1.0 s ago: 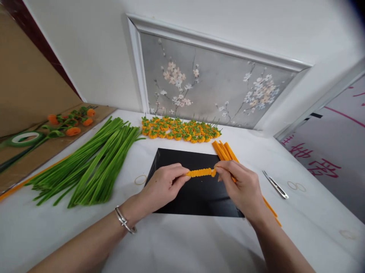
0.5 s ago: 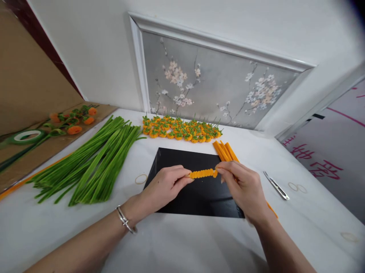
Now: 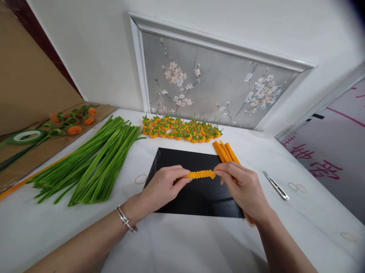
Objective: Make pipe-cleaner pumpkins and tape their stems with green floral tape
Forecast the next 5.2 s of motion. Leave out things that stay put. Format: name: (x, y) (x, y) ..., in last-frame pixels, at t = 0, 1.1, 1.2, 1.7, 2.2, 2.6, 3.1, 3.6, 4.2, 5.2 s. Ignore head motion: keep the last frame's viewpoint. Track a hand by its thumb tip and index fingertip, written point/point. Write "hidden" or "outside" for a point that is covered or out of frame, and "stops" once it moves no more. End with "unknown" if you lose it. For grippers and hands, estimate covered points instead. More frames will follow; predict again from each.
coiled orange pipe cleaner: (202, 174) (209, 179) (208, 180) (204, 178) (206, 183) (205, 183) (204, 180) (205, 177) (204, 176) (206, 183)
thin wooden stick: (194, 175) (201, 178) (201, 179) (197, 179) (200, 184) (203, 183) (203, 180) (204, 177) (200, 176) (200, 182)
left hand: (189, 178)/(193, 180) (208, 180)/(203, 189) (206, 182)/(201, 190) (206, 182)/(200, 189) (209, 191)/(201, 192) (209, 190)/(208, 182) (206, 183)/(209, 183) (205, 180)/(206, 185) (205, 179)/(208, 170) (205, 184)/(206, 184)
right hand: (220, 171)/(215, 174) (219, 173)/(213, 177) (218, 173)/(212, 176) (216, 173)/(210, 177) (215, 172)/(212, 178) (213, 173)/(215, 183) (213, 182)/(218, 192) (211, 184)/(220, 197) (211, 181)/(219, 197) (215, 175)/(213, 179)

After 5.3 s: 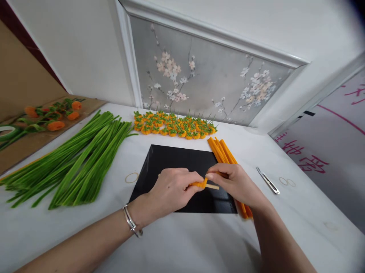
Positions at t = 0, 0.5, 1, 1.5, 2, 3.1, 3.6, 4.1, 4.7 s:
coiled orange pipe cleaner: (201, 184) (194, 171) (199, 177) (200, 183) (195, 171) (201, 184) (198, 172) (199, 175) (191, 176)
thin wooden stick: (194, 184) (189, 171) (192, 176) (193, 181) (191, 170) (193, 183) (191, 173) (189, 175) (189, 175)
left hand: (201, 185)/(201, 186) (193, 172)/(199, 166) (194, 178)/(200, 172) (200, 183)/(204, 175) (192, 171)/(199, 166) (199, 185)/(205, 181) (193, 174)/(203, 168) (198, 176)/(204, 174) (197, 176)/(197, 180)
right hand: (207, 174)/(207, 180) (204, 187)/(208, 199) (208, 178)/(206, 184) (208, 172)/(210, 182) (204, 188)/(213, 199) (208, 174)/(215, 186) (206, 180)/(208, 191) (207, 171)/(206, 178) (207, 173)/(205, 179)

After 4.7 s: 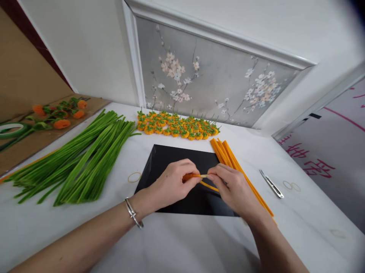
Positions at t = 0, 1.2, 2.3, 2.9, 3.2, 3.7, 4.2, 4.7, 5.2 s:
coiled orange pipe cleaner: (194, 177) (196, 167) (203, 184) (200, 178) (197, 170) (201, 177) (204, 186) (200, 173) (197, 172)
thin wooden stick: (191, 176) (194, 164) (200, 184) (196, 177) (194, 169) (197, 175) (199, 185) (196, 173) (192, 171)
left hand: (199, 177)/(200, 181) (197, 164)/(197, 175) (202, 187)/(198, 193) (200, 178)/(205, 177) (195, 170)/(200, 169) (196, 176)/(201, 174) (202, 188)/(198, 191) (198, 175)/(205, 173) (193, 173)/(199, 172)
right hand: (210, 174)/(207, 180) (204, 181)/(202, 188) (210, 173)/(208, 177) (208, 182)/(207, 192) (208, 187)/(212, 198) (213, 178)/(207, 182) (210, 173)/(209, 178) (208, 180)/(217, 192) (209, 181)/(209, 190)

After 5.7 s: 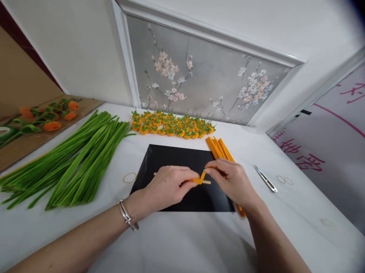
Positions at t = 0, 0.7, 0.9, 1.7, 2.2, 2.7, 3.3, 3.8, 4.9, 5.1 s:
coiled orange pipe cleaner: (199, 180) (196, 173) (193, 168) (196, 181) (197, 177) (192, 170) (197, 178) (198, 180) (197, 180) (200, 181)
thin wooden stick: (193, 180) (189, 173) (186, 168) (184, 179) (184, 177) (180, 171) (180, 176) stops
left hand: (195, 181)/(196, 186) (191, 173)/(201, 170) (188, 169)/(196, 168) (196, 182)/(196, 184) (196, 178)/(202, 178) (189, 171)/(197, 168) (196, 180)/(198, 179) (198, 182)/(198, 187) (196, 180)/(199, 179) (200, 183)/(202, 183)
right hand: (207, 168)/(205, 171) (202, 179)/(207, 190) (201, 182)/(206, 191) (204, 171)/(204, 176) (204, 172)/(210, 185) (201, 184)/(204, 193) (205, 171)/(204, 175) (203, 170)/(211, 182) (203, 177)/(204, 186) (205, 173)/(205, 178)

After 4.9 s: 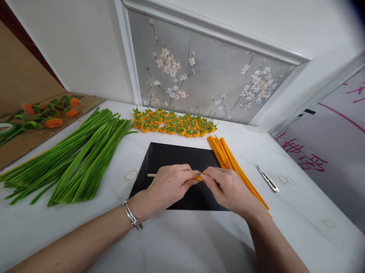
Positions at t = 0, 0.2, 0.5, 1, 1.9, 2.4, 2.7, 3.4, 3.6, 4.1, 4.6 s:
coiled orange pipe cleaner: (198, 178) (201, 179) (201, 178) (194, 166) (196, 175) (198, 177) (197, 176) (195, 170) (199, 168) (196, 170) (193, 172)
thin wooden stick: (178, 177) (180, 177) (181, 177) (179, 172) (178, 175) (175, 175) (175, 174) (185, 171) (185, 172) (177, 173) (176, 174)
left hand: (197, 179)/(200, 178) (201, 182)/(204, 182) (202, 180)/(203, 183) (194, 169)/(200, 162) (196, 175)/(198, 179) (195, 174)/(198, 177) (194, 175)/(197, 178) (199, 174)/(202, 183) (199, 171)/(196, 185) (195, 172)/(198, 177) (193, 174)/(197, 169)
right hand: (204, 176)/(205, 185) (206, 171)/(206, 176) (207, 168)/(212, 179) (202, 175)/(204, 186) (202, 171)/(208, 181) (200, 171)/(208, 180) (199, 169)/(207, 179) (206, 170)/(197, 165) (206, 170)/(198, 166) (204, 170)/(198, 170) (203, 171)/(199, 173)

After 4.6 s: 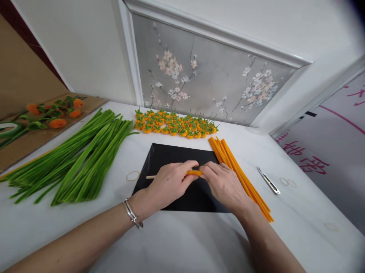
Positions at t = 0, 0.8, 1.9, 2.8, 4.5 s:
coiled orange pipe cleaner: (194, 173) (197, 170) (191, 172) (191, 170) (183, 171)
thin wooden stick: (178, 175) (191, 170) (187, 172) (188, 170) (195, 171)
left hand: (195, 175)/(199, 170) (190, 169)/(191, 175) (195, 177)/(189, 177) (190, 186)/(195, 171) (187, 173)/(183, 178)
right hand: (205, 172)/(200, 174) (209, 171)/(204, 168) (208, 172)/(202, 170) (214, 170)/(207, 168) (206, 171)/(206, 174)

